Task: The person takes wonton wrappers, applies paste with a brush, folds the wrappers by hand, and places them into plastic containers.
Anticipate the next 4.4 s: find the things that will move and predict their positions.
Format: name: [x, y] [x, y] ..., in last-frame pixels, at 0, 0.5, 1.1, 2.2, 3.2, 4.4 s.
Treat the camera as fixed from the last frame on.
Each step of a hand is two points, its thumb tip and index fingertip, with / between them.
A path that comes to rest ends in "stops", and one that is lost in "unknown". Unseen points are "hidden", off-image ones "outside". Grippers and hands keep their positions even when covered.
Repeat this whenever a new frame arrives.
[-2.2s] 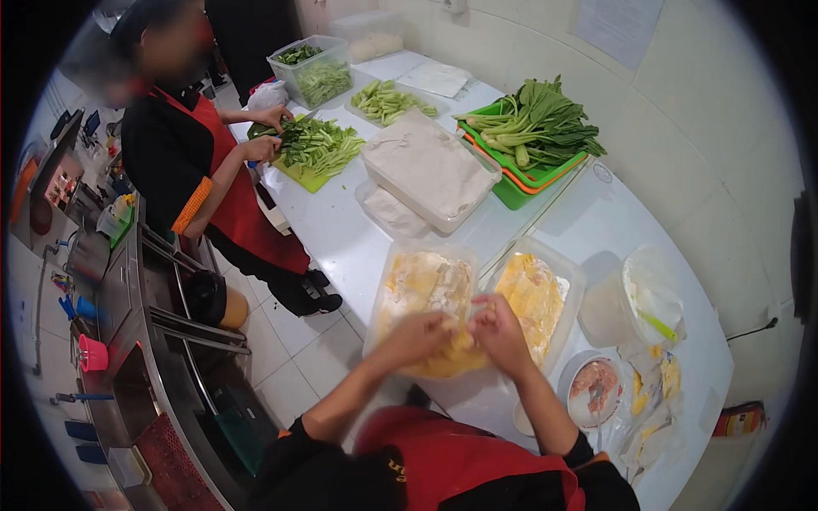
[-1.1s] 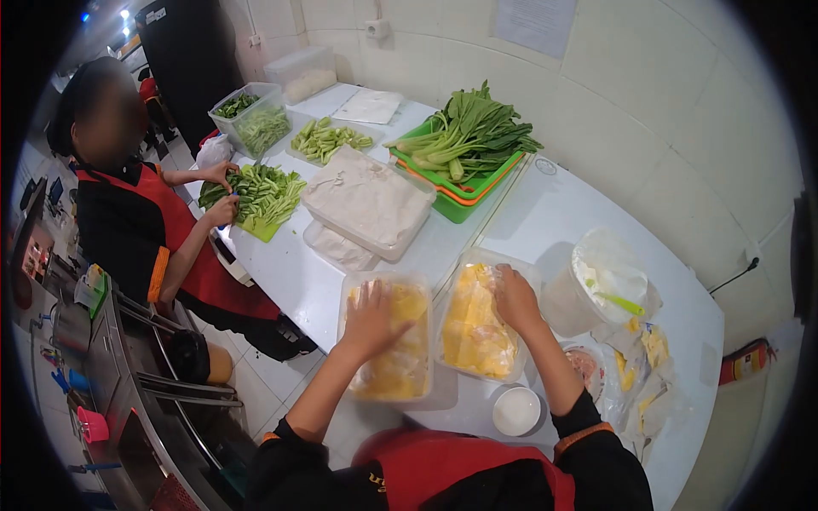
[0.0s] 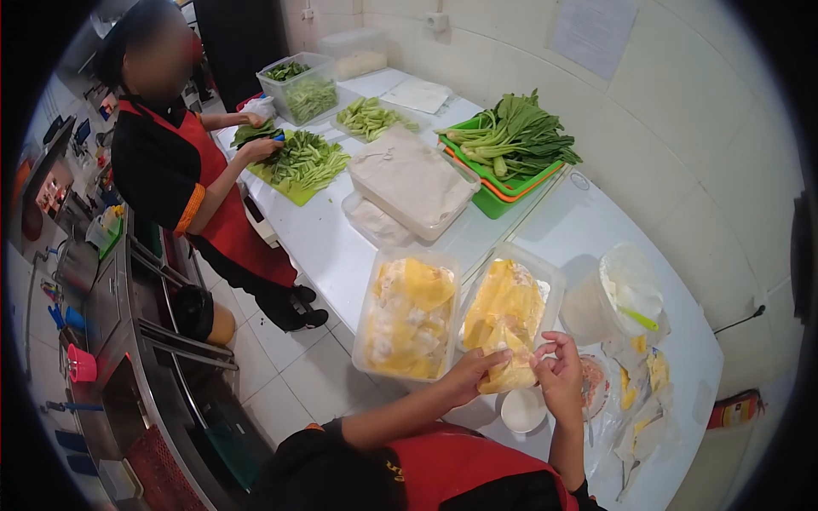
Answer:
yellow wonton wrapper: [507, 367] [499, 341] [505, 353] [459, 350] [422, 276] [430, 287]
left hand: [508, 352]/[517, 352] [505, 343]/[505, 340] [509, 360]/[508, 354] [466, 363]/[457, 369] [410, 274]/[400, 277] [463, 305]/[498, 305]
right hand: [534, 361]/[543, 337] [522, 442]/[522, 415] [530, 374]/[540, 338] [471, 353]/[471, 324] [441, 272]/[433, 251] [534, 315]/[547, 282]

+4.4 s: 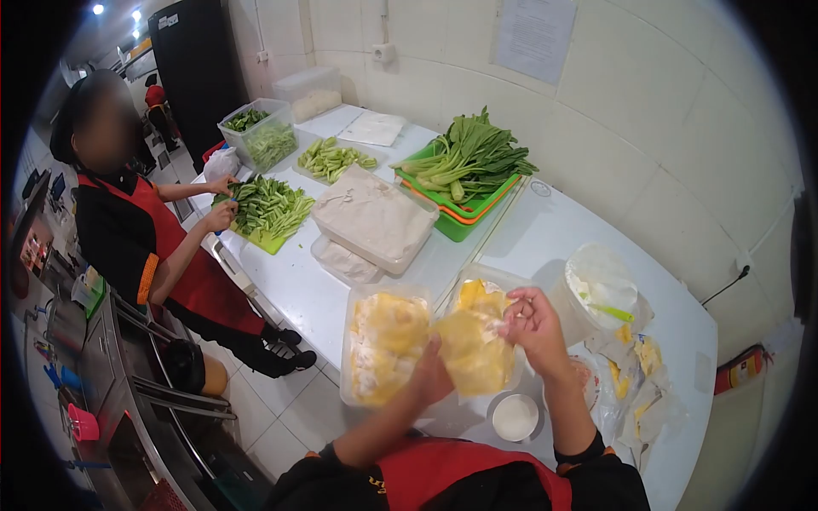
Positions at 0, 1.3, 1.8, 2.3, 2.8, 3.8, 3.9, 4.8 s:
yellow wonton wrapper: [473, 347] [455, 387] [462, 380] [461, 381] [460, 387] [378, 321] [379, 322] [394, 327]
left hand: [433, 332]/[469, 325] [473, 377]/[471, 377] [463, 364]/[468, 355] [472, 384]/[466, 382] [470, 391]/[465, 390] [377, 322]/[374, 319] [375, 319]/[372, 314] [411, 353]/[398, 317]
right hand: [501, 331]/[510, 297] [507, 381]/[482, 361] [490, 371]/[505, 346] [482, 388]/[481, 364] [476, 384]/[472, 358] [405, 320]/[396, 303] [403, 320]/[395, 305] [490, 287]/[483, 267]

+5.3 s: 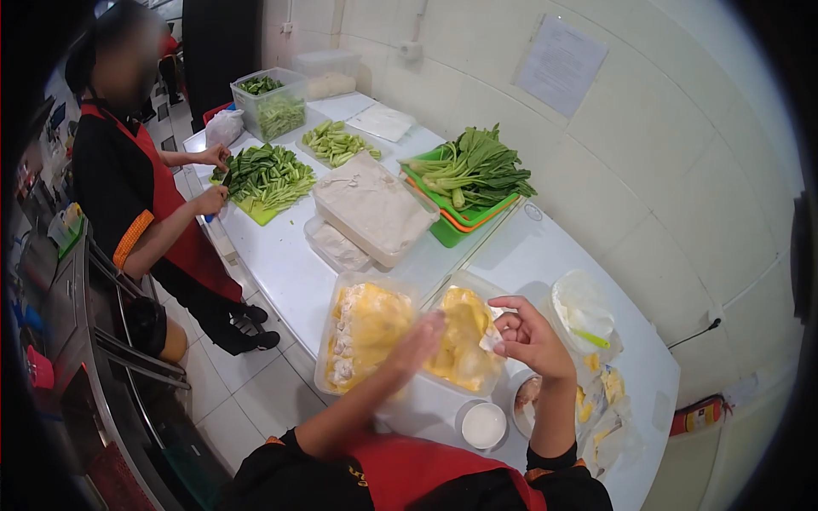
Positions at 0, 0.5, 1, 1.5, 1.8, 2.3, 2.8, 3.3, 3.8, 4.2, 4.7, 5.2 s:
yellow wonton wrapper: [468, 330] [424, 354] [444, 374] [434, 375] [437, 377] [440, 383] [408, 395] [369, 339] [385, 343] [385, 343] hidden hidden
yellow wonton wrapper: hidden hidden hidden hidden hidden hidden hidden hidden hidden [462, 340] [456, 343] [447, 373]
left hand: [430, 325]/[440, 315] [434, 347]/[436, 350] [459, 366]/[452, 360] [445, 370]/[441, 367] [445, 358]/[447, 361] [443, 386]/[438, 380] [414, 388]/[409, 388] [359, 352]/[355, 322] [382, 374]/[354, 322] [385, 365]/[353, 315] [407, 364]/[392, 319] [440, 357]/[448, 350]
right hand: [496, 350]/[491, 304] [508, 431]/[500, 404] [512, 410]/[501, 383] [475, 380]/[468, 350] [473, 380]/[486, 355] [457, 381]/[457, 354] [417, 384]/[420, 359] [382, 327]/[376, 309] [446, 306]/[445, 289] [467, 364]/[470, 341] [469, 362]/[477, 336] [477, 378]/[490, 347]

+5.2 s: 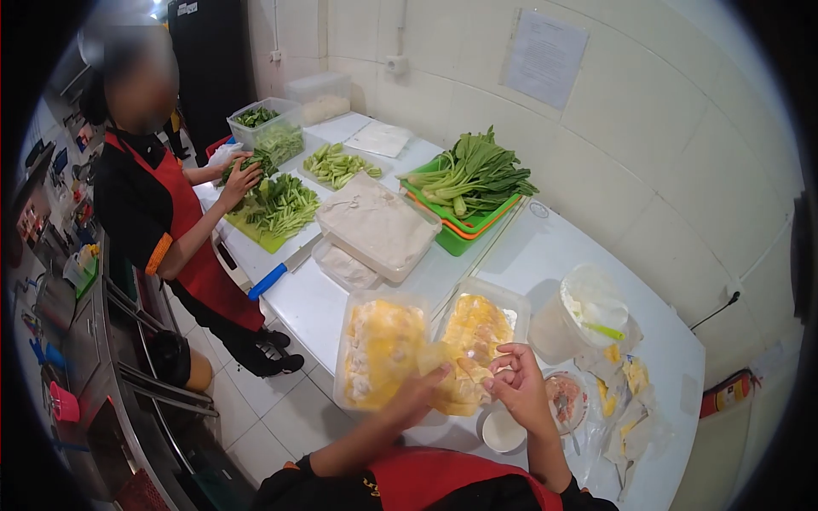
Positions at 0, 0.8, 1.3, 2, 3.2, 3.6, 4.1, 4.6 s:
yellow wonton wrapper: [458, 381] [441, 372] [451, 388] [466, 391] [443, 397] [391, 375] [390, 366] [399, 370]
left hand: [449, 366]/[458, 357] [453, 358]/[453, 358] [467, 383]/[464, 375] [459, 376]/[468, 374] [447, 394]/[446, 395] [375, 362]/[373, 366] [375, 359]/[383, 354] [374, 349]/[384, 346]
right hand: [487, 383]/[498, 351] [509, 466]/[506, 438] [499, 388]/[476, 364] [488, 392]/[495, 360] [453, 394]/[458, 371] [402, 367]/[398, 351] [402, 363]/[401, 345] [486, 359]/[489, 337]

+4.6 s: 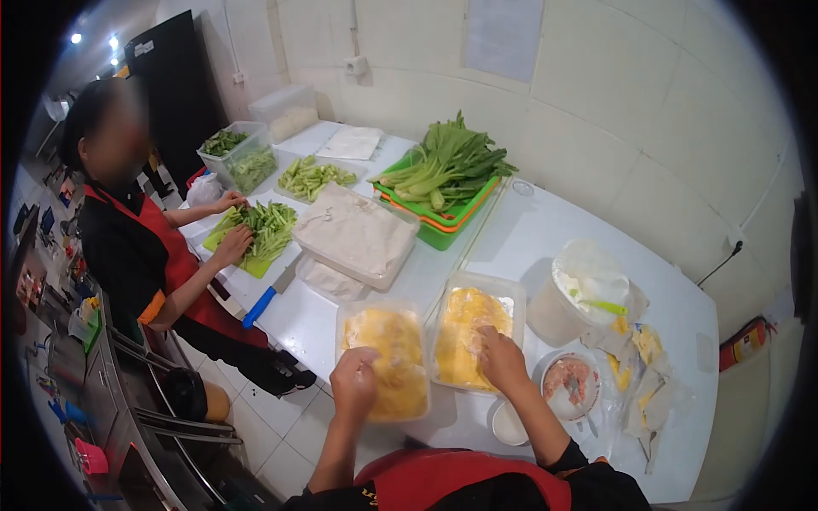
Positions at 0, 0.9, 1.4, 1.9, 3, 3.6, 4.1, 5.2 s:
yellow wonton wrapper: [468, 347] [469, 348] [465, 347] [453, 387] [435, 386] [446, 388] [457, 408] [395, 395]
left hand: [366, 362]/[375, 358] [361, 373]/[369, 367] [365, 372]/[370, 365] [437, 380]/[469, 373] [449, 379]/[454, 380] [447, 384]/[451, 379] [467, 408]/[463, 404] [384, 404]/[383, 391]
right hand: [485, 353]/[485, 331] [480, 358]/[482, 334] [471, 359]/[473, 334] [461, 390]/[471, 338] [509, 411]/[488, 390] [473, 402]/[473, 373] [475, 409]/[471, 374] [405, 395]/[393, 370]

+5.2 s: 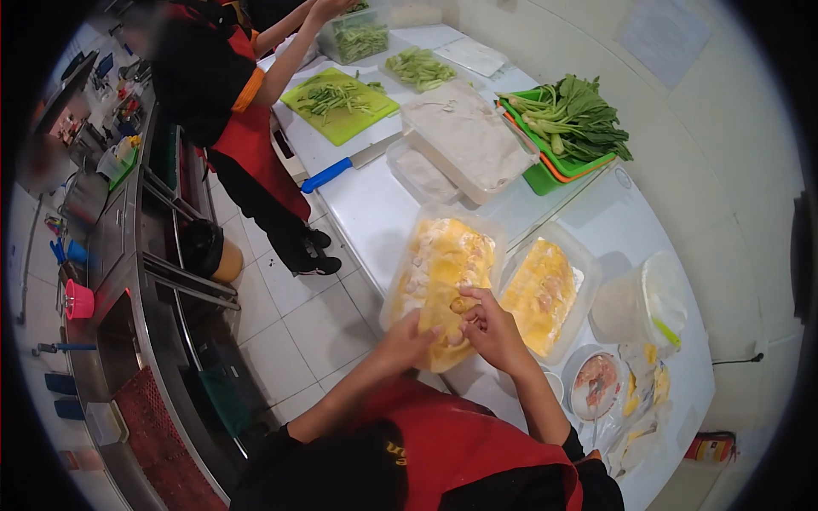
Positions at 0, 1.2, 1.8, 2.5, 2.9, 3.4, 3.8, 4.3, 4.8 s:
clear plastic container of folded wontons: [444, 281] [444, 281] [449, 280] [433, 302] [525, 288] [544, 300] [532, 309] stops
lime green brush: [665, 330] [665, 330] [672, 320] [677, 330] [691, 339] [636, 373] [657, 326] [668, 317] [679, 331]
left hand: [443, 329]/[441, 313] [455, 360]/[449, 345] [430, 290]/[424, 278] [396, 320]/[396, 279] [487, 307]/[481, 257] [515, 309]/[512, 260] [500, 315]/[504, 265] [492, 319]/[501, 275] [499, 318]/[506, 271]
right hand: [466, 327]/[464, 295] [528, 323]/[533, 292] [671, 309]/[673, 314] [688, 332]/[685, 335] [714, 357]/[706, 357] [674, 373]/[674, 376] [691, 335]/[686, 340] [674, 315]/[672, 322] [710, 344]/[700, 346]

